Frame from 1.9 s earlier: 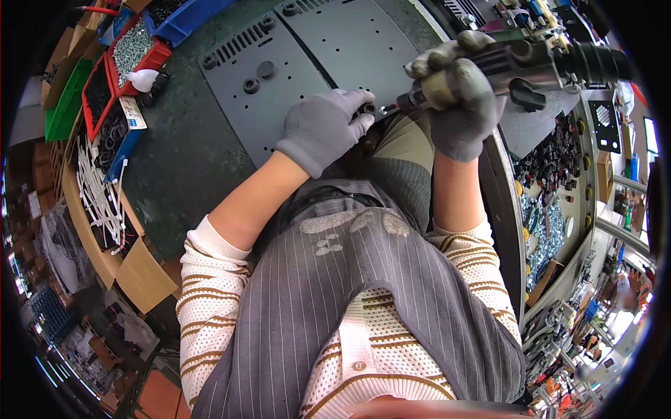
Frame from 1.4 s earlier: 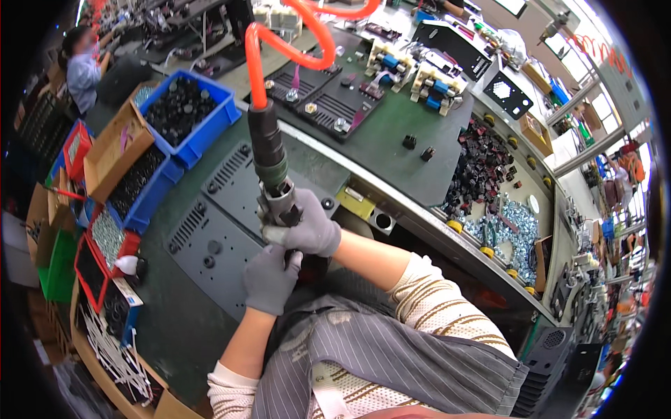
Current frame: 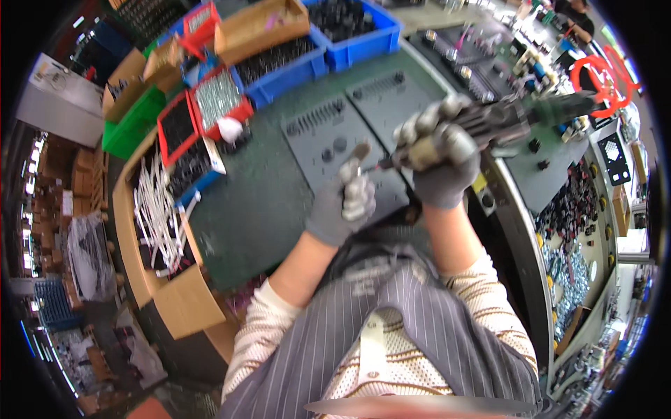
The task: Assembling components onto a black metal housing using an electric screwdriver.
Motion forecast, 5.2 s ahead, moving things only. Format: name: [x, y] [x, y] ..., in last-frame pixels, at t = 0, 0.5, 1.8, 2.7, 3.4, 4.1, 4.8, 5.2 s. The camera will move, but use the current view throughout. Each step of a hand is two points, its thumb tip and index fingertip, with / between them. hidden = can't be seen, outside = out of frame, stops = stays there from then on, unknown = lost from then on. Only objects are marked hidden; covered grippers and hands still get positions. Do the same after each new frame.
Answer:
powered screwdriver with orange coiled hose: [488, 126] [487, 148] [485, 154] [457, 129] [451, 149] [471, 152] [469, 145] [456, 145]
round black rubber foot: [340, 145] [340, 145] [394, 197] stops
left hand: [350, 165]/[365, 143] [361, 167]/[381, 151] [395, 206]/[392, 189] [332, 148]/[348, 144] [347, 174]/[367, 172] [356, 179]/[379, 180] [362, 183]/[380, 182] [334, 156]/[325, 139]
right hand: [451, 138]/[448, 105] [481, 156]/[463, 111] [458, 159]/[456, 130] [429, 157]/[417, 122] [461, 152]/[431, 98] [482, 146]/[468, 113] [479, 139]/[459, 115] [465, 137]/[445, 122]

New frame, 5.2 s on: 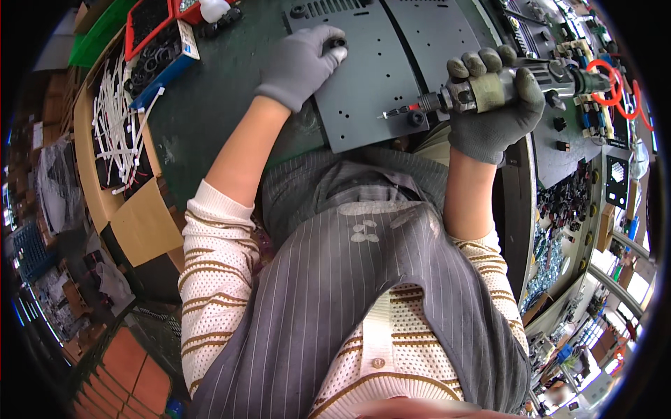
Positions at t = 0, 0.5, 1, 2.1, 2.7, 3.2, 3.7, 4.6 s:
powered screwdriver with orange coiled hose: [519, 86] [455, 80] [403, 49] [396, 119] [375, 103] [371, 98] [372, 105] [375, 104]
round black rubber foot: [335, 45] [342, 136] [343, 132] [348, 136] stops
left hand: [346, 51]/[338, 31] [351, 150]/[341, 123] [349, 146]/[339, 126] [329, 103]/[333, 58] outside [156, 32]/[146, 26] [144, 26]/[143, 25] [122, 41]/[124, 31]
right hand: [533, 83]/[515, 56] [416, 93]/[411, 45] [336, 105]/[326, 66] [389, 95]/[342, 94] [356, 90]/[340, 83] [357, 89]/[337, 75] [345, 95]/[338, 90] [355, 95]/[341, 70]

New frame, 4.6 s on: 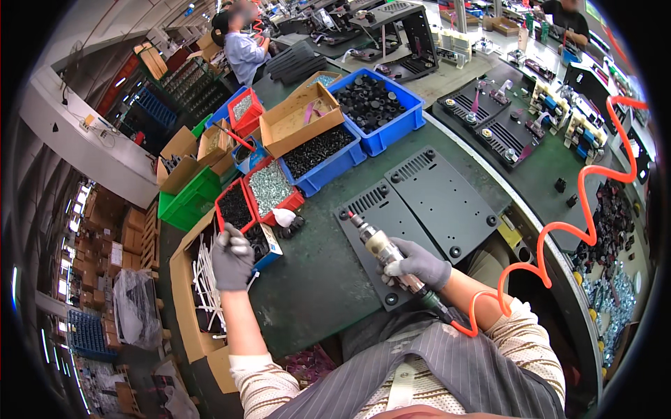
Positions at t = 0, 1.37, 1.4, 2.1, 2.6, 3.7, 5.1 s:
powered screwdriver with orange coiled hose: [404, 272] [472, 304] [472, 304] [474, 309] [494, 309] [494, 316] [450, 313]
left hand: [222, 233]/[223, 227] [394, 242]/[405, 236] [397, 243]/[409, 238] [407, 243]/[414, 244] [373, 245]/[375, 219] [363, 242]/[365, 223] [370, 247]/[388, 251]
right hand: [387, 272]/[377, 255] [469, 324]/[449, 287] [469, 324]/[448, 288] [471, 318]/[448, 292] [498, 330]/[478, 295] [489, 333]/[485, 300] [444, 334]/[429, 296]

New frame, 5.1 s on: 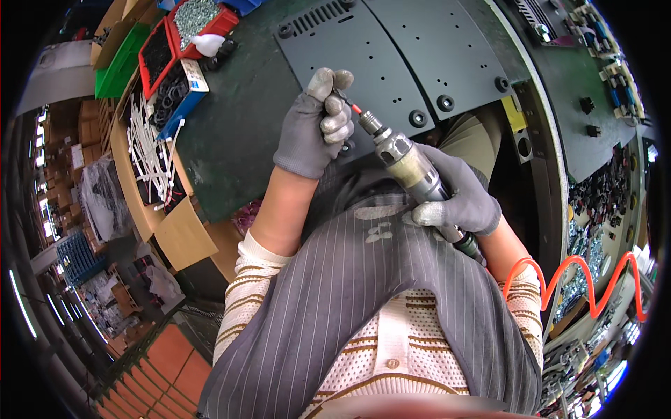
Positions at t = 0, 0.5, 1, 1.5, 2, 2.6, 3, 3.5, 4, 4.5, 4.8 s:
powered screwdriver with orange coiled hose: [425, 191] [420, 186] [456, 188] [471, 202] [487, 206] [485, 208] [493, 195] [503, 194] [498, 193] [500, 192] [502, 185]
black metal housing: [351, 63] [351, 63] [351, 63] [351, 63] [374, 81] [359, 65] [365, 67] [371, 67] [367, 69] stops
round black rubber foot: [417, 118] [417, 118] [417, 118] [417, 118] [457, 131] hidden hidden hidden hidden hidden hidden
round black rubber foot: [346, 147] [346, 147] [346, 147] [346, 147] [388, 152] hidden hidden hidden hidden hidden hidden
left hand: [317, 72]/[344, 80] [325, 73]/[348, 79] [344, 161]/[323, 116] [363, 174]/[360, 161] [362, 189]/[349, 174] [377, 73]/[356, 44] [402, 66]/[377, 39] [400, 69]/[386, 45] [395, 68]/[387, 42] [397, 67]/[385, 43] [388, 70]/[381, 40]
right hand: [412, 223]/[398, 155] [408, 223]/[395, 155] [463, 219]/[428, 161] [473, 230]/[450, 172] [486, 235]/[464, 171] [480, 236]/[456, 168] [483, 221]/[463, 145] [500, 211]/[465, 151] [488, 206]/[463, 146] [490, 207]/[463, 140] [487, 205]/[468, 143]

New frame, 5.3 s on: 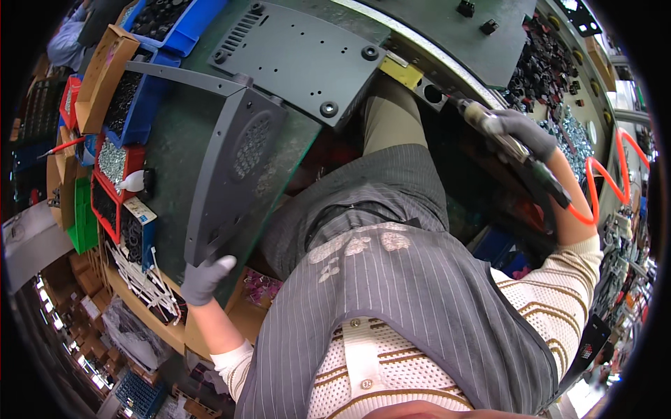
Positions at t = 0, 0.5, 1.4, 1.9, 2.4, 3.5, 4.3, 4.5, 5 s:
powered screwdriver with orange coiled hose: [516, 150] [454, 84] stops
black metal housing: [231, 147] [198, 184] [171, 194] [189, 142] [227, 140] stops
black metal housing: [302, 58] [302, 58] [325, 39] [274, 47] [291, 22] [291, 22] [330, 40] [330, 46] [334, 45]
black and red rocker switch: [465, 8] [465, 8] [465, 8] [465, 8] [465, 8] [424, 31] outside outside outside
black and red rocker switch: [489, 27] [489, 27] [489, 27] [489, 27] hidden [364, 205] hidden hidden hidden
left hand: [230, 259]/[216, 217] [157, 267]/[140, 256] [246, 231]/[239, 220] [279, 176]/[268, 165] [310, 212]/[308, 204] [376, 206]/[400, 186] outside outside outside
right hand: [487, 122]/[481, 129] [456, 111]/[437, 117] [373, 87]/[370, 44] outside [479, 13]/outside [454, 57]/[427, 15] [384, 2]/outside [370, 0]/outside outside

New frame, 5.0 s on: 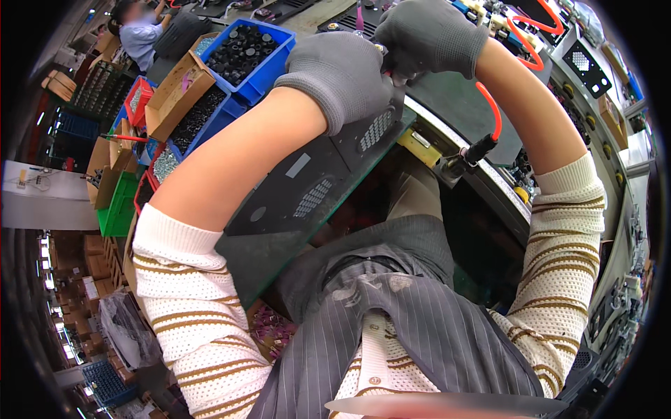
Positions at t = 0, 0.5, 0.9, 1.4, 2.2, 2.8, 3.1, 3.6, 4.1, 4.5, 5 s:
black metal housing: [291, 186] [291, 186] [291, 186] [291, 212] [281, 174] [279, 180] [271, 177] stops
black metal housing: [367, 128] [316, 105] [316, 105] [316, 105] [353, 107] [351, 105] [349, 94] [358, 87] [358, 92] [353, 98] [349, 102]
black and red rocker switch: [393, 73] [408, 66] [417, 61] [417, 61] [428, 70] hidden hidden hidden hidden hidden hidden
black and red rocker switch: hidden [324, 60] [347, 140] [350, 143] [353, 146] [382, 120] hidden hidden hidden hidden [392, 114]
black cooling fan with white lead: hidden hidden hidden hidden hidden hidden hidden hidden [175, 323] [142, 309] [145, 336]
left hand: [386, 78]/[359, 65] [319, 0]/[335, 16] [252, 129]/[257, 112] [312, 179]/[280, 156] [293, 233]/[285, 198] [305, 229]/[297, 221] [189, 272]/[180, 261] [177, 310]/[165, 307] [150, 330]/[154, 328] [125, 322]/[128, 327] [124, 345]/[131, 351]
right hand: [416, 71]/[419, 55] [315, 97]/[309, 48] [344, 173]/[327, 155] [310, 172]/[292, 157] [442, 52]/[423, 52] [406, 64]/[396, 74] [411, 72]/[396, 70] [424, 69]/[407, 67] [417, 71]/[402, 69] stops

